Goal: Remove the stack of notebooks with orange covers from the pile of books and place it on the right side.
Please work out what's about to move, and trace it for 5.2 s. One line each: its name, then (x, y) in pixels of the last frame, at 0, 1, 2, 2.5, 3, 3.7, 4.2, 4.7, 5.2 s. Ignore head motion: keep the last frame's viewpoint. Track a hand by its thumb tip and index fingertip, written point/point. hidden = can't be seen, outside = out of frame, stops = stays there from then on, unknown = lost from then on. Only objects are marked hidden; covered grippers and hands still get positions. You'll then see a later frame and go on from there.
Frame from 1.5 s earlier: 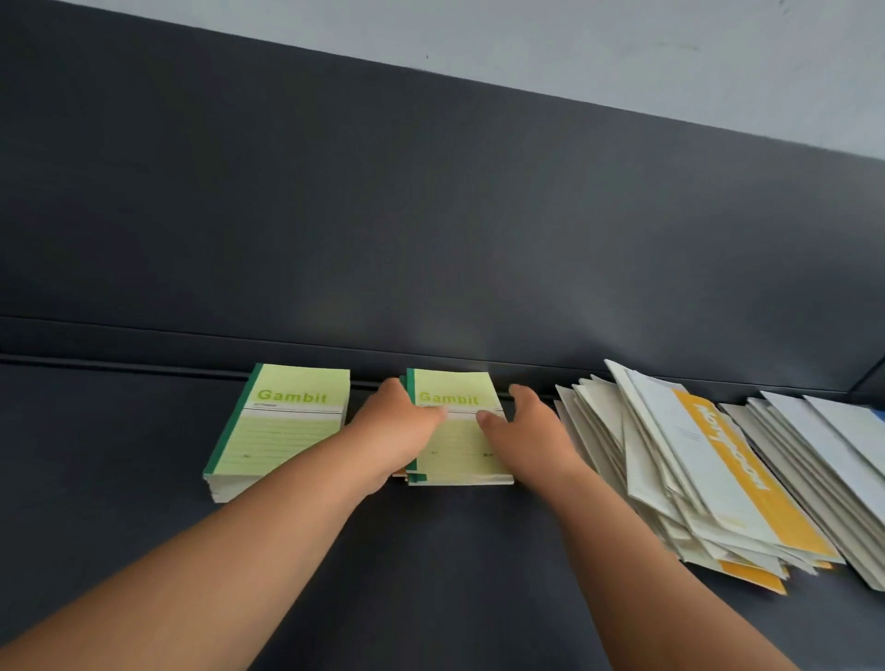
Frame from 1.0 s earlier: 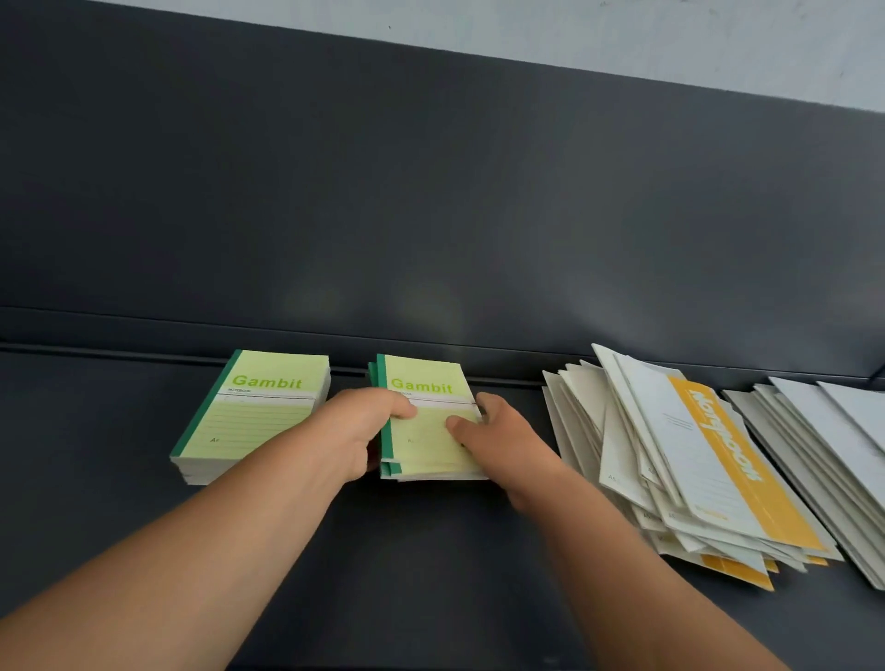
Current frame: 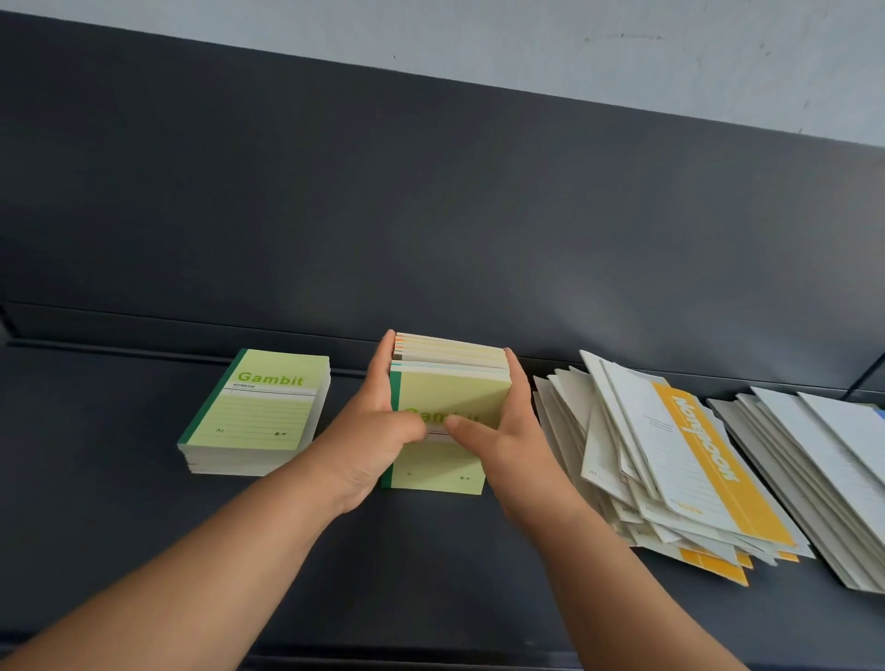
stack of green Gambit notebooks: (445, 410) (449, 401) (407, 381) (274, 365) (265, 378) (260, 379) (259, 379) (274, 376) (297, 368)
stack of green Gambit notebooks: (257, 408) (257, 408) (257, 408) (257, 408) (257, 408) (257, 408) (257, 408) (263, 455) (288, 446)
left hand: (423, 431)/(403, 328) (407, 404)/(416, 341) (363, 367)/(379, 335) (239, 334)/(240, 336) (223, 340)/(231, 344) (220, 338)/(221, 351) (216, 474)/(212, 378) (226, 457)/(240, 400) (246, 450)/(257, 394)
right hand: (446, 428)/(486, 346) (479, 418)/(477, 362) (447, 382)/(436, 346) (310, 352)/(309, 360) (301, 364)/(308, 372) (301, 358)/(303, 374) (261, 476)/(290, 409) (283, 455)/(298, 412) (304, 450)/(318, 423)

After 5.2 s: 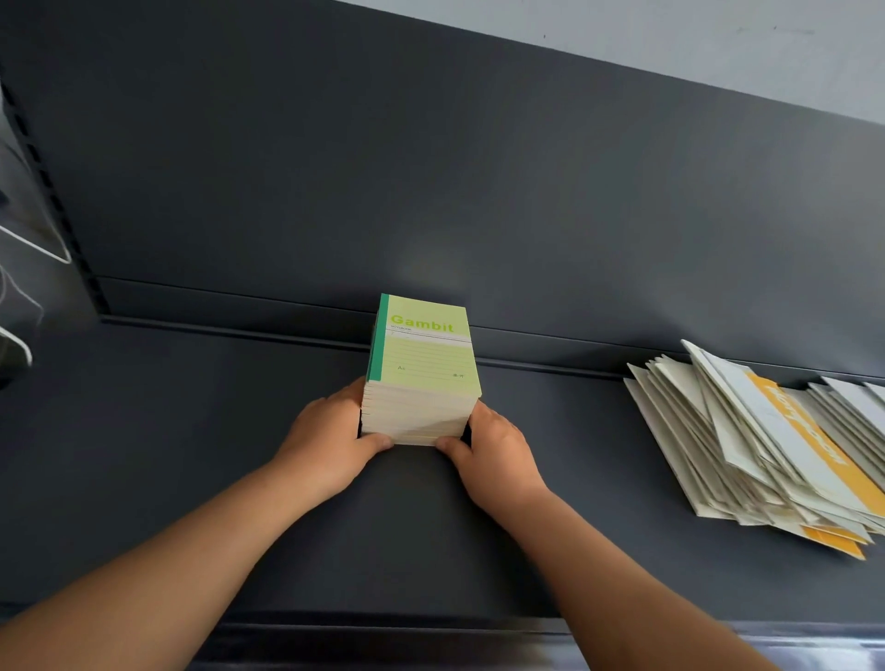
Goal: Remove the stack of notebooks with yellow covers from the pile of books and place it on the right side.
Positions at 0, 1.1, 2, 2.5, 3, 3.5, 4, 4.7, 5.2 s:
stack of green Gambit notebooks: (416, 429) (395, 420) stops
stack of orange-and-white notebooks: (785, 433) (785, 433) (802, 439) (803, 433) (752, 394) (690, 447) (744, 463) (799, 475) (757, 459)
left hand: (390, 433)/(391, 378) (808, 436)/(740, 366) (792, 431)/(782, 425) (783, 436)/(756, 423) (709, 438)/(675, 401) (643, 466)/(632, 401) (715, 432)/(707, 308) (816, 380)/(779, 303) (704, 342)/(720, 307)
right hand: (441, 434)/(447, 407) (830, 429)/(823, 384) (853, 431)/(850, 407) (850, 439)/(839, 417) (807, 424)/(816, 389) (731, 437)/(751, 396) (758, 408)/(801, 371) (853, 354)/(823, 319) (816, 352)/(804, 339)

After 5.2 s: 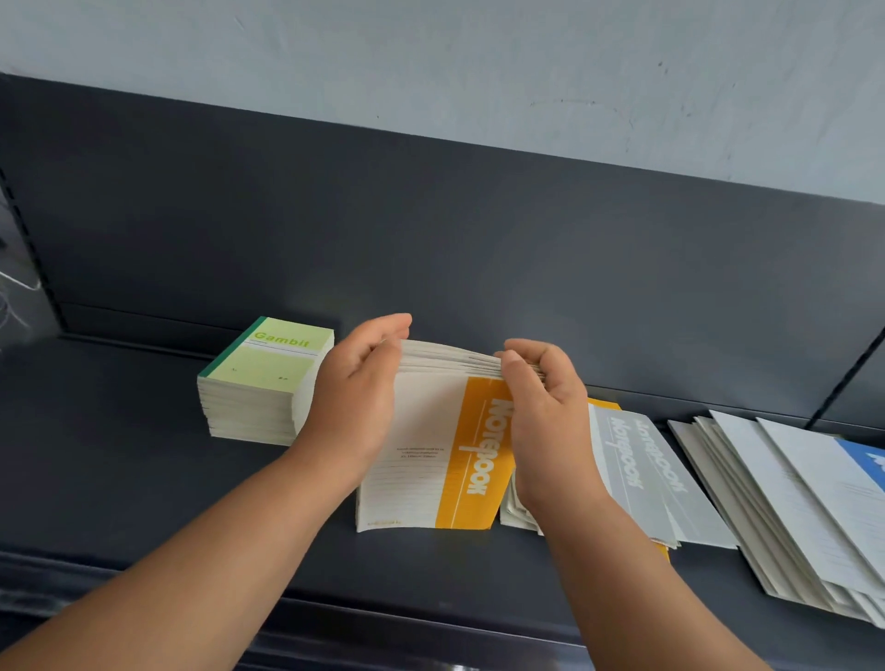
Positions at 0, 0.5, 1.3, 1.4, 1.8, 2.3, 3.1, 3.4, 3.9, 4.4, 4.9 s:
stack of orange-and-white notebooks: (440, 437) (443, 439) (450, 433) (448, 432) (445, 421) (438, 410) (432, 434) (431, 433) (455, 433) stops
stack of gray and yellow notebooks: (636, 473) (636, 473) (636, 473) (636, 473) (636, 473) (636, 473) (636, 473) (636, 473) (636, 473) (581, 463) (575, 461)
left hand: (390, 335)/(416, 308) (431, 338)/(394, 308) (404, 431)/(410, 381) (401, 431)/(407, 377) (394, 404)/(404, 368) (404, 367)/(383, 343) (399, 391)/(397, 392) (407, 385)/(387, 374) (476, 389)/(453, 343) (569, 445)/(531, 431) (574, 461)/(533, 432)
right hand: (511, 350)/(501, 339) (506, 353)/(513, 338) (475, 429)/(485, 393) (479, 437)/(482, 392) (484, 425)/(486, 398) (474, 395)/(478, 392) (473, 414)/(478, 415) (476, 417)/(471, 418) (512, 410)/(530, 368) (647, 468)/(671, 456) (630, 464)/(637, 449)

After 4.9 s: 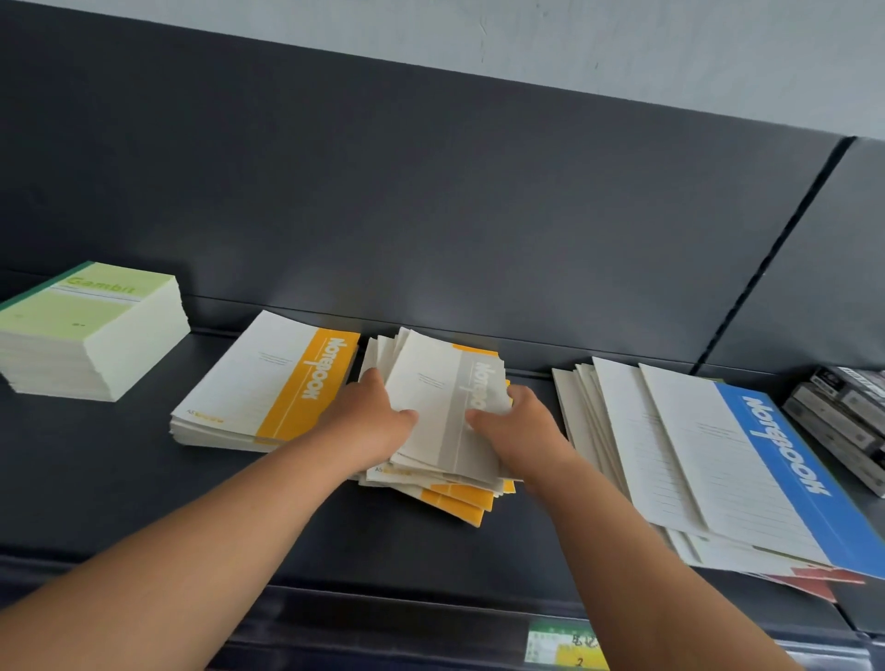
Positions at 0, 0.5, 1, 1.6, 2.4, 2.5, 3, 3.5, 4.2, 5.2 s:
stack of gray and yellow notebooks: (442, 412) (444, 413) (459, 422) (479, 386) (471, 375) (478, 355) (455, 391) (456, 393) (454, 391) (457, 377)
left hand: (412, 408)/(381, 381) (424, 415)/(384, 389) (426, 414)/(395, 408) (437, 434)/(416, 370) (413, 434)/(418, 358) (416, 417)/(419, 337) (457, 343)/(410, 212) (413, 270)/(421, 277) (438, 277)/(410, 221) (431, 336)/(426, 278)
right hand: (472, 410)/(492, 396) (485, 414)/(506, 402) (490, 437)/(517, 406) (508, 425)/(531, 383) (507, 390)/(510, 345) (510, 377)/(515, 334) (496, 353)/(575, 253) (529, 278)/(526, 306) (530, 285)/(554, 262) (503, 327)/(529, 300)

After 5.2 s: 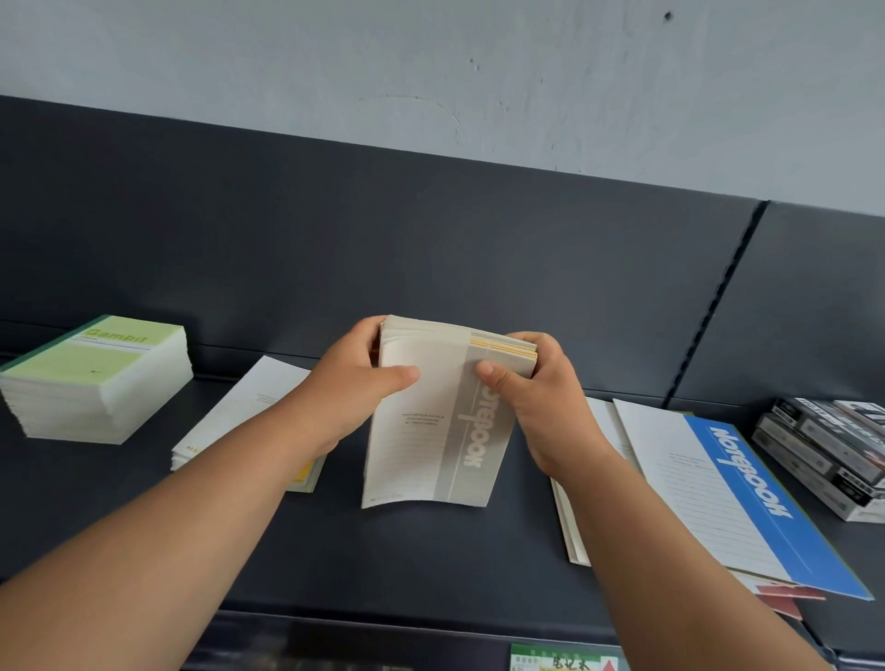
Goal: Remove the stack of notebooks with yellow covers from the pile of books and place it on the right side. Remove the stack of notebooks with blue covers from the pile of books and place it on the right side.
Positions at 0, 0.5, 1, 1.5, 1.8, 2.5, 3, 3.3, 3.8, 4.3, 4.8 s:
stack of gray and yellow notebooks: (441, 414) (440, 418) (440, 418) (439, 420) (414, 391) (299, 405) (301, 425) (304, 425) (296, 416) (299, 393) (299, 393)
left hand: (414, 375)/(410, 324) (415, 403)/(395, 313) (406, 406)/(420, 318) (397, 409)/(403, 335) (364, 347)/(369, 302) (259, 324)/(260, 335) (267, 343)/(247, 348) (277, 337)/(263, 348) (274, 332)/(253, 311) (297, 345)/(291, 277) (439, 375)/(435, 307)
right hand: (476, 365)/(499, 341) (472, 386)/(496, 317) (465, 405)/(482, 345) (478, 414)/(485, 383) (450, 364)/(457, 344) (315, 357)/(326, 371) (316, 382)/(330, 395) (323, 375)/(327, 394) (330, 364)/(340, 381) (339, 365)/(373, 329) (472, 385)/(507, 351)

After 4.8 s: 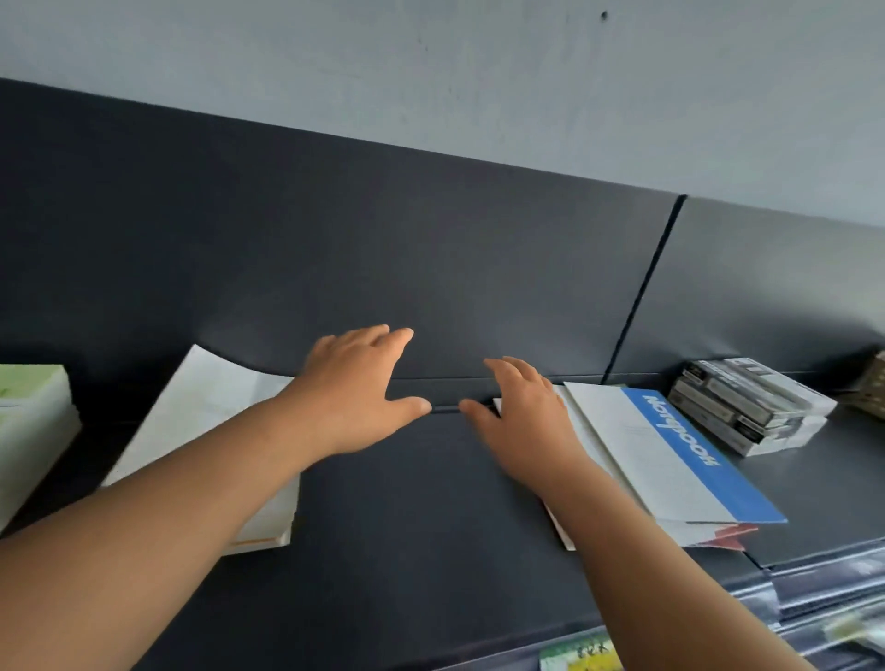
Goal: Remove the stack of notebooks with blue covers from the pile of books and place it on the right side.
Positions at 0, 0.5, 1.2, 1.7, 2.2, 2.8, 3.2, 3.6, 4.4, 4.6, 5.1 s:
stack of blue-and-white notebooks: (657, 454) (575, 461) (550, 472) (556, 453) (565, 369) (558, 388) (569, 387) (568, 388) (563, 383) (556, 382) (540, 478)
left hand: (434, 392)/(413, 316) (616, 439)/(564, 396) (603, 438)/(561, 412) (612, 431)/(588, 421) (639, 358)/(595, 325) (656, 355)/(619, 327) (660, 337)/(636, 279) (649, 270)/(660, 273) (623, 356)/(619, 323) (613, 357)/(603, 341) (568, 423)/(573, 433)
right hand: (462, 395)/(486, 354) (658, 433)/(665, 409) (656, 443)/(664, 420) (677, 432)/(680, 432) (711, 384)/(705, 360) (694, 363)/(684, 343) (718, 325)/(734, 291) (750, 286)/(734, 301) (701, 366)/(710, 343) (690, 367)/(688, 359) (641, 427)/(648, 433)

